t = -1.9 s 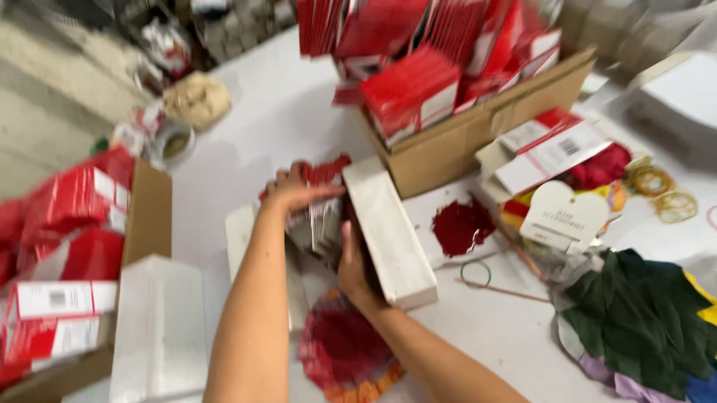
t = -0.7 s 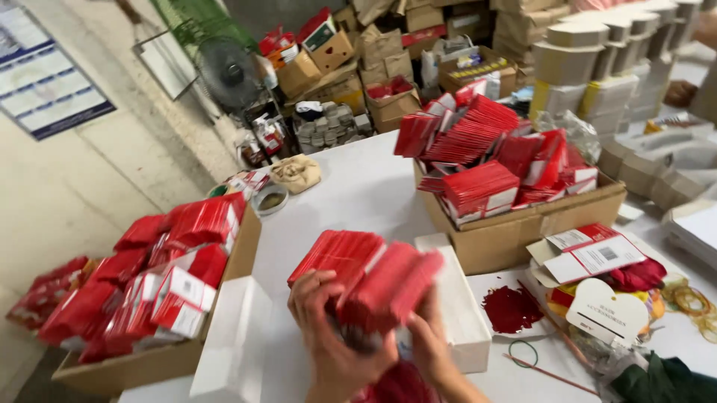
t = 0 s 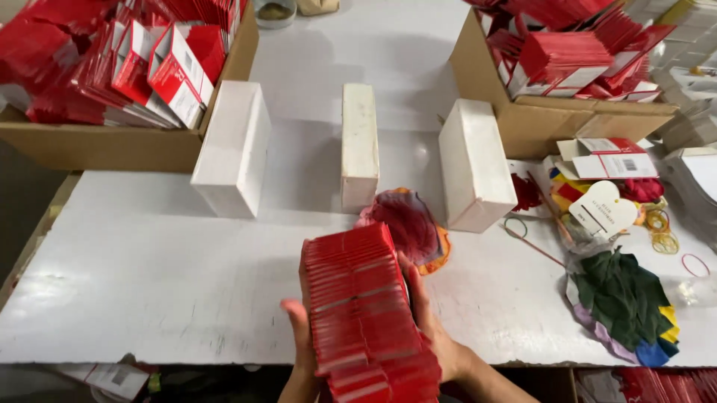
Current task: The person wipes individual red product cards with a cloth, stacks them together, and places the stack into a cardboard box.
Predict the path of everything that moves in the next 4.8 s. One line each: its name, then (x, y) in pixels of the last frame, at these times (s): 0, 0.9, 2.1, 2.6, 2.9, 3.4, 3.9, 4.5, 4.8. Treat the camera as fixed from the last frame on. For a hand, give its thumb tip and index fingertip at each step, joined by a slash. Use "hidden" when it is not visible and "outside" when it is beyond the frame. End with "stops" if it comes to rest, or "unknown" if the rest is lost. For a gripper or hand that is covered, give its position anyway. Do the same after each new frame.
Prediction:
stack of flat red and white product cards: (364, 313) (338, 307) (373, 290) (386, 297) (382, 306) (382, 299) (397, 293) (394, 328) (390, 327)
left hand: (284, 285)/(328, 242) (337, 226)/(346, 232) (396, 222)/(407, 242) (426, 250)/(437, 256) (421, 252)/(436, 268) (425, 245)/(435, 269) (421, 244)/(441, 265) (431, 262)/(461, 277) (422, 270)/(449, 278)
right hand: (390, 372)/(425, 256) (368, 352)/(358, 255) (337, 354)/(301, 313) (356, 372)/(327, 331) (375, 367)/(335, 318) (372, 387)/(337, 366) (320, 337)/(336, 321) (486, 308)/(454, 273) (484, 290)/(455, 252)

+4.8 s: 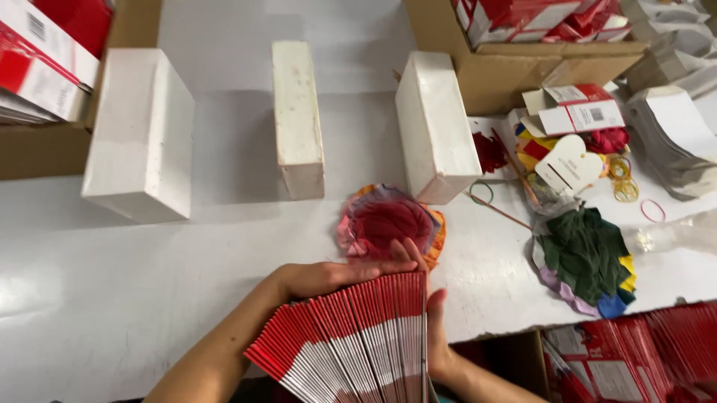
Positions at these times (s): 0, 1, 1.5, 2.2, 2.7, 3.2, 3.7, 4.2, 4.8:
stack of flat red and white product cards: (350, 338) (349, 340) (350, 341) (356, 340) (352, 351) (356, 327) (365, 332) (373, 336) (376, 344)
pink and orange cloth: (390, 226) (414, 303) (422, 305) (412, 277) (387, 305) (413, 237) (358, 256) (345, 289) (338, 305)
left hand: (377, 271)/(409, 268) (368, 281)/(381, 271) (369, 278)/(385, 284) (373, 278)/(385, 274) (365, 297)/(381, 274) (381, 277)/(398, 278) (373, 267)/(386, 260) (368, 264)/(375, 252) (358, 265)/(365, 246)
right hand: (447, 283)/(413, 237) (417, 289)/(414, 268) (414, 283)/(407, 264) (391, 272)/(387, 254) (373, 290)/(368, 270) (413, 199)/(369, 195) (355, 251)/(349, 237) (336, 269)/(327, 236) (324, 293)/(320, 271)

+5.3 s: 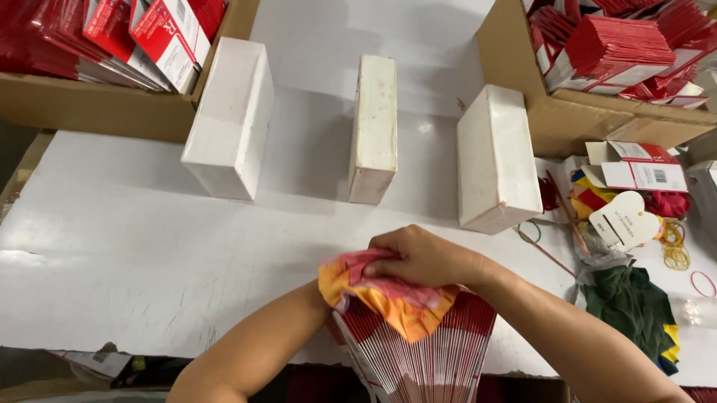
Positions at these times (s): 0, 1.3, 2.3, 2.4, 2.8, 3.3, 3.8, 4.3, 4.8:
stack of flat red and white product cards: (417, 349) (428, 345) (422, 331) (422, 332) (402, 351) (425, 356) (386, 357) (391, 351) (391, 350)
pink and orange cloth: (383, 293) (350, 307) (415, 244) (431, 261) (402, 296) (347, 315) (439, 289) (466, 292) (472, 289)
left hand: (370, 256)/(385, 243) (445, 303)/(459, 301) (427, 341)/(438, 339) (425, 343)/(436, 340) (406, 344)/(416, 343) (386, 296)/(397, 299) (421, 288)/(431, 297) (422, 292)/(427, 297) (418, 300)/(430, 293)
right hand: (368, 273)/(369, 265) (339, 287)/(336, 277) (413, 222)/(403, 202) (428, 247)/(420, 220) (393, 275)/(394, 257) (341, 296)/(338, 280) (447, 272)/(445, 251) (457, 283)/(450, 277) (468, 274)/(457, 276)

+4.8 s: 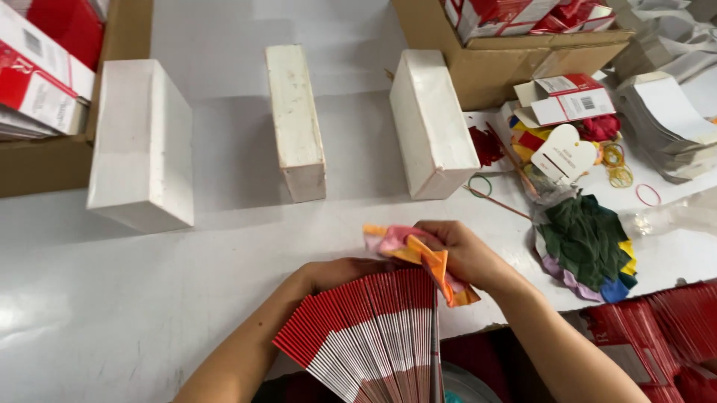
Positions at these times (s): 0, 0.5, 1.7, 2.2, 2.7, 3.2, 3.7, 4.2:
stack of flat red and white product cards: (364, 334) (356, 345) (380, 319) (385, 309) (372, 334) (342, 328) (342, 297) (414, 290)
pink and orange cloth: (420, 257) (380, 287) (288, 335) (285, 347) (488, 228) (463, 239) stops
left hand: (379, 279)/(391, 269) (395, 294)/(405, 292) (478, 339)/(488, 329) (500, 352)/(513, 345) (392, 262)/(408, 259) (371, 242)/(387, 237) (355, 223)/(370, 220) (455, 184)/(415, 180)
right hand: (410, 245)/(402, 250) (368, 281)/(369, 264) (295, 338)/(280, 321) (299, 354)/(283, 342) (459, 203)/(442, 214) outside/(339, 269) (341, 380)/(311, 274) (390, 343)/(474, 240)

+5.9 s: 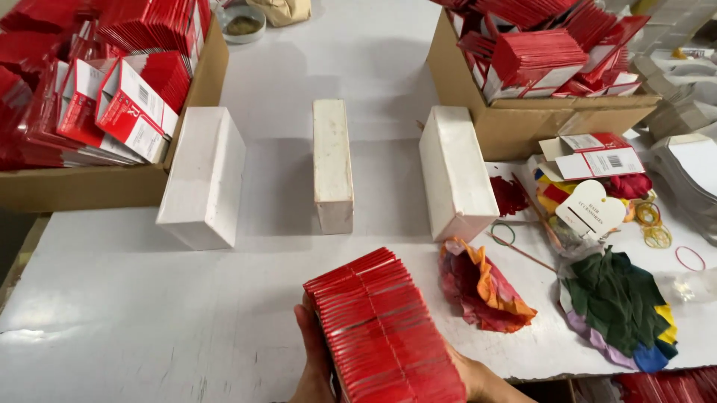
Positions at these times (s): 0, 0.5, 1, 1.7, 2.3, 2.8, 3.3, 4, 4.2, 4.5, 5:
stack of flat red and white product cards: (381, 330) (398, 351) (409, 356) (391, 344) (362, 315) (363, 320) (371, 311) (381, 334) (373, 326) (378, 322) (365, 327)
left hand: (307, 334)/(311, 285) (327, 322)/(371, 315) (353, 379)/(339, 307) (315, 380)/(318, 287) (327, 315)/(315, 264) (336, 326)/(324, 277) (345, 284)/(353, 274) (333, 292)/(351, 290) (321, 283)/(349, 286) (345, 285)/(343, 274) (344, 302)/(333, 283)

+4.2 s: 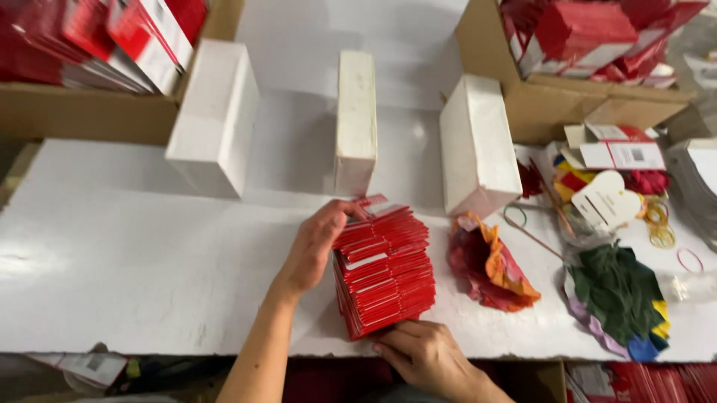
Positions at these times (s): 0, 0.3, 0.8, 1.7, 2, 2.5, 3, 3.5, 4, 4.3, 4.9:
stack of flat red and white product cards: (383, 269) (387, 266) (377, 268) (381, 269) (382, 268) (372, 299) (367, 277) (375, 276) (381, 273) (378, 272) (384, 272)
pink and orange cloth: (490, 265) (490, 265) (490, 265) (479, 273) (495, 261) (378, 227) (437, 238) (425, 260) (434, 266) stops
left hand: (339, 217)/(364, 226) (362, 223)/(359, 214) (360, 239)/(350, 220) (356, 238)/(355, 219) (353, 236)/(354, 224) (342, 254)/(336, 223) (341, 244)/(344, 229) (344, 247)/(342, 224) (344, 245)/(349, 217) (341, 244)/(336, 207) (360, 247)/(362, 226)
right hand: (376, 350)/(382, 347) (370, 338)/(371, 333) (391, 287)/(404, 248) (506, 269)/(498, 262) (532, 260)/(508, 247) (394, 260)/(388, 251) (485, 236)/(483, 227) (461, 236)/(441, 202) (417, 213)/(407, 195) (421, 212)/(408, 204) (416, 229)/(397, 217)

